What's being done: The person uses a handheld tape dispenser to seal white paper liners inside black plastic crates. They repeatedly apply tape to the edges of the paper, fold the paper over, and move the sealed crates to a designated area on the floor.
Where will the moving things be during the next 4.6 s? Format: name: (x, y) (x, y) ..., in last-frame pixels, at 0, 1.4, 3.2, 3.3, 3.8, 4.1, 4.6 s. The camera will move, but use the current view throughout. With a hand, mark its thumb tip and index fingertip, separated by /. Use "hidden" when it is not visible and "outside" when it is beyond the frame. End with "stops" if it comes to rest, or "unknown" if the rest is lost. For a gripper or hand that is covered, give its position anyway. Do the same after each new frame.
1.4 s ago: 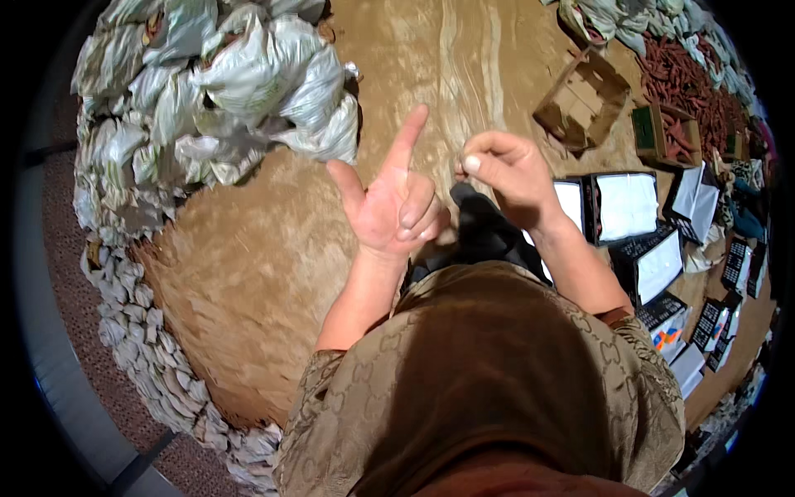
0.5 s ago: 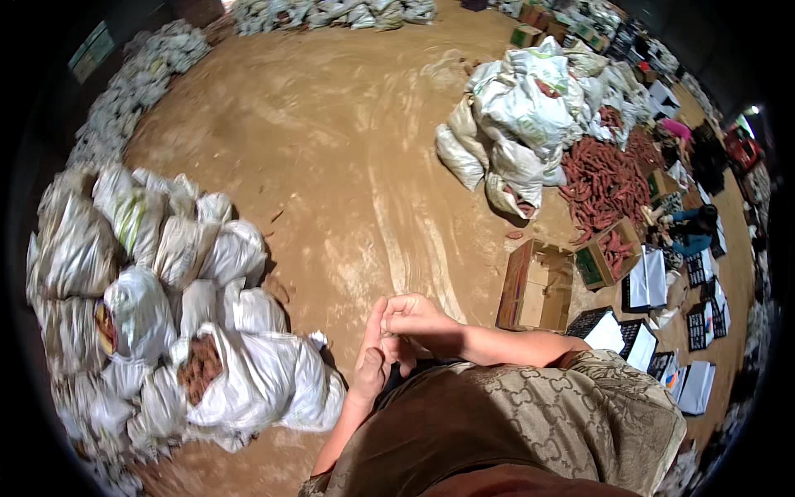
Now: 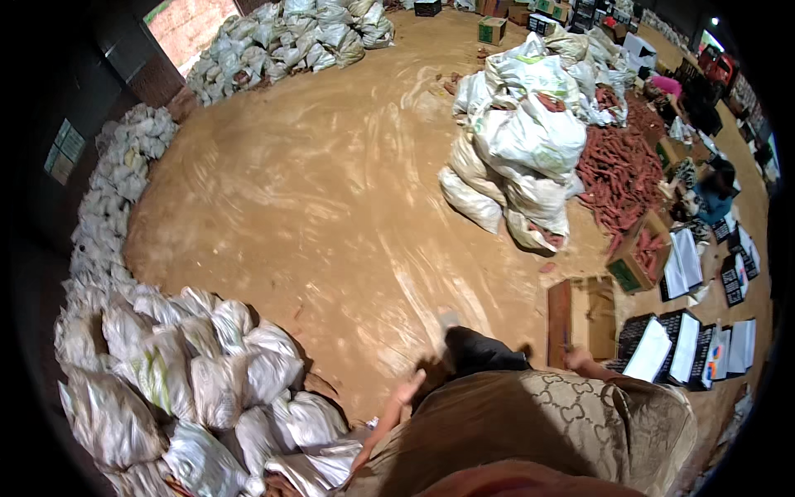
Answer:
left hand: (419, 366)/(407, 356) (358, 161)/(357, 171) (363, 52)/(363, 55) (364, 50)/(364, 53) (383, 21)/(383, 24) (389, 18)/(388, 21) (393, 16)/(392, 18)
right hand: (554, 353)/(559, 356) (456, 163)/(458, 169) outside outside outside outside outside

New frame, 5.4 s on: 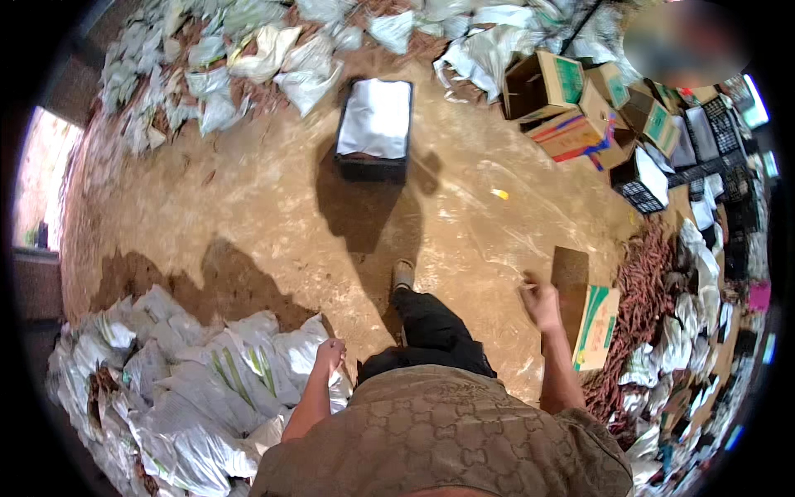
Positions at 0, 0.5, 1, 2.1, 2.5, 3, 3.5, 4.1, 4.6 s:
black plastic crate with white paper liner: (374, 127) (374, 127) (370, 161) (390, 200) (396, 237) (411, 300) (430, 341) (451, 400) (445, 450)
left hand: (342, 341)/(345, 344) (310, 237)/(306, 243) (335, 159)/(330, 157) (357, 229)/(350, 228) (355, 284)/(344, 277) (383, 354)/(371, 348) (398, 390)/(388, 382) (414, 435)/(405, 427) (419, 460)/(412, 457)
right hand: (523, 287)/(527, 273) (404, 202)/(410, 199) (401, 164)/(408, 164) (430, 224)/(435, 221) (438, 274)/(441, 269) (458, 332)/(460, 324) (470, 376)/(473, 370) (477, 434)/(479, 428) (473, 461)/(476, 458)

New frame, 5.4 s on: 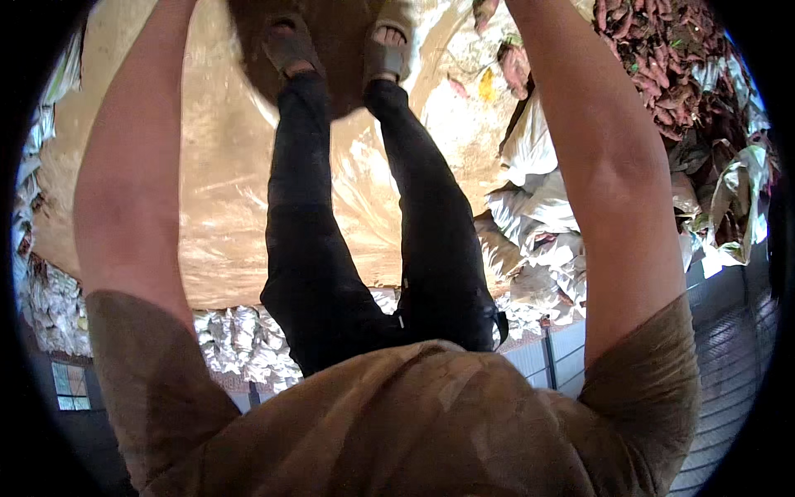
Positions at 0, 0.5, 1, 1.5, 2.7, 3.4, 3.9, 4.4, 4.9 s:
black plastic crate with white paper liner: outside (359, 64) (378, 138) (395, 197) (416, 255) (440, 275) (446, 280) (454, 277) (471, 277)
right hand: outside (444, 65)/(455, 53) (445, 156)/(453, 142) (444, 210)/(452, 201) (450, 260)/(454, 253) (465, 271)/(469, 266) (474, 274)/(477, 271) (484, 263)/(486, 259) (490, 284)/(493, 280)

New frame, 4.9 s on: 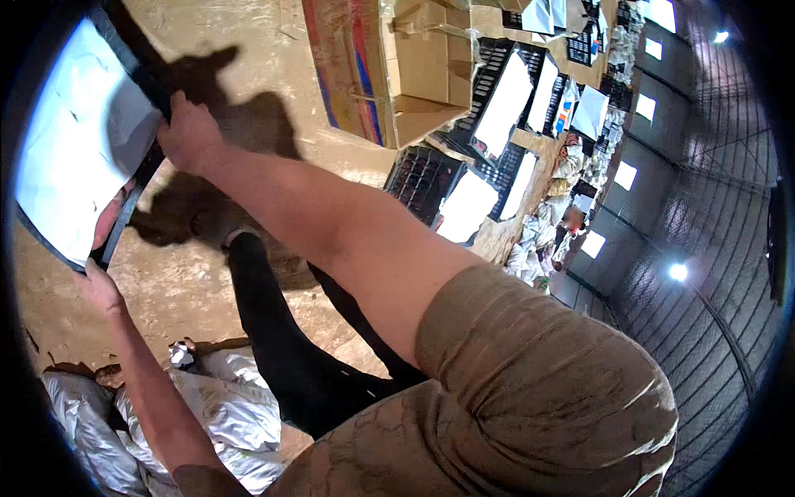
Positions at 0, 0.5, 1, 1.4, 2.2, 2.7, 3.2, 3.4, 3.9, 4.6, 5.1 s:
black plastic crate with white paper liner: (89, 143) (148, 186) (222, 224) (270, 255) (346, 274) (387, 275) (408, 272) (385, 272) (424, 282) stops
left hand: (86, 260)/(78, 261) (158, 290)/(141, 290) (228, 313)/(211, 310) (281, 326)/(266, 324) (359, 318)/(346, 318) (398, 306)/(388, 308) (410, 302)/(398, 306) (410, 307)/(398, 314) (465, 270)/(465, 269) (473, 267)/(469, 266) (495, 205)/(487, 203)
right hand: (162, 131)/(177, 114) (256, 188)/(264, 176) (325, 240)/(329, 229) (359, 261)/(361, 252) (406, 259)/(405, 247) (433, 253)/(432, 244) (449, 257)/(446, 245) (472, 258)/(466, 250) (499, 250)/(496, 247) (517, 245)/(514, 243) (523, 184)/(516, 183)

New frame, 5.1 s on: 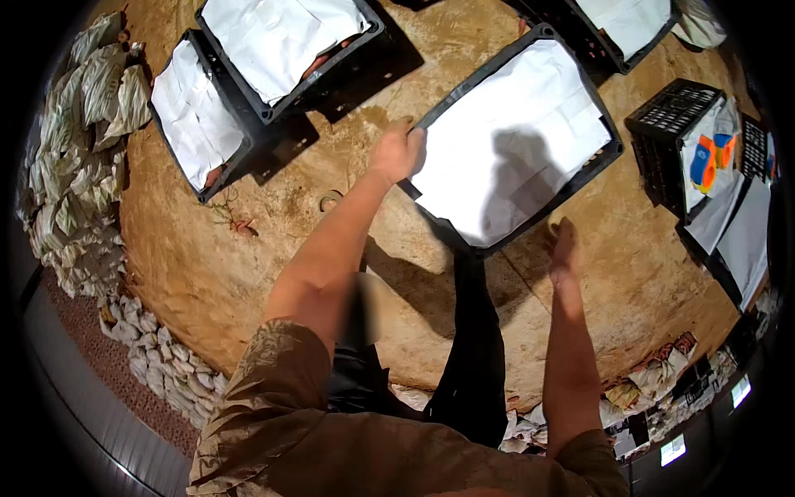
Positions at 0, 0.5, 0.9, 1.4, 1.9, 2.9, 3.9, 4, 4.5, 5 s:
black plastic crate with white paper liner: (512, 143) (526, 145) (513, 142) (372, 220) (325, 230) (324, 239) stops
black plastic crate with white paper liner: (611, 27) (611, 27) (611, 27) (611, 27) (611, 27) (611, 27) (631, 15) (628, 4) outside (630, 13)
left hand: (426, 129)/(416, 118) (448, 127)/(436, 125) (419, 166)/(412, 166) (330, 282)/(329, 280) (301, 291)/(295, 290) (508, 54)/(496, 52) outside outside outside outside
right hand: (572, 224)/(563, 221) (580, 192)/(580, 188) (571, 180)/(572, 176) (419, 226)/(425, 221) (411, 229)/(413, 218) (634, 184)/(628, 183) (667, 66)/(654, 68) (670, 62)/(657, 63) (669, 46)/(658, 61) (672, 51)/(665, 60)

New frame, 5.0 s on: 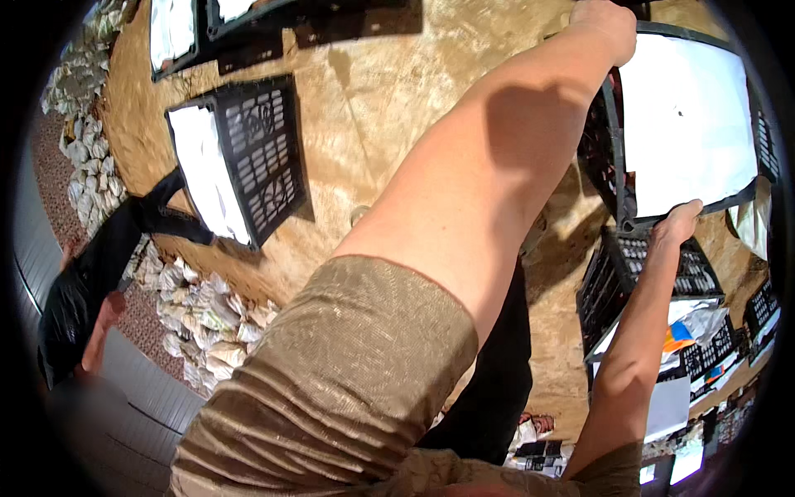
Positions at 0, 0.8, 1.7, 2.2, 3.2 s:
black plastic crate with white paper liner: (681, 124) (433, 161) (303, 162) stops
left hand: (618, 29)/(617, 28) (339, 209)/(335, 205) (416, 323)/(419, 320) (477, 217)/(480, 223) outside
right hand: (698, 198)/(682, 196) (510, 230)/(514, 223) (541, 303)/(545, 294) (588, 335)/(593, 325) unknown

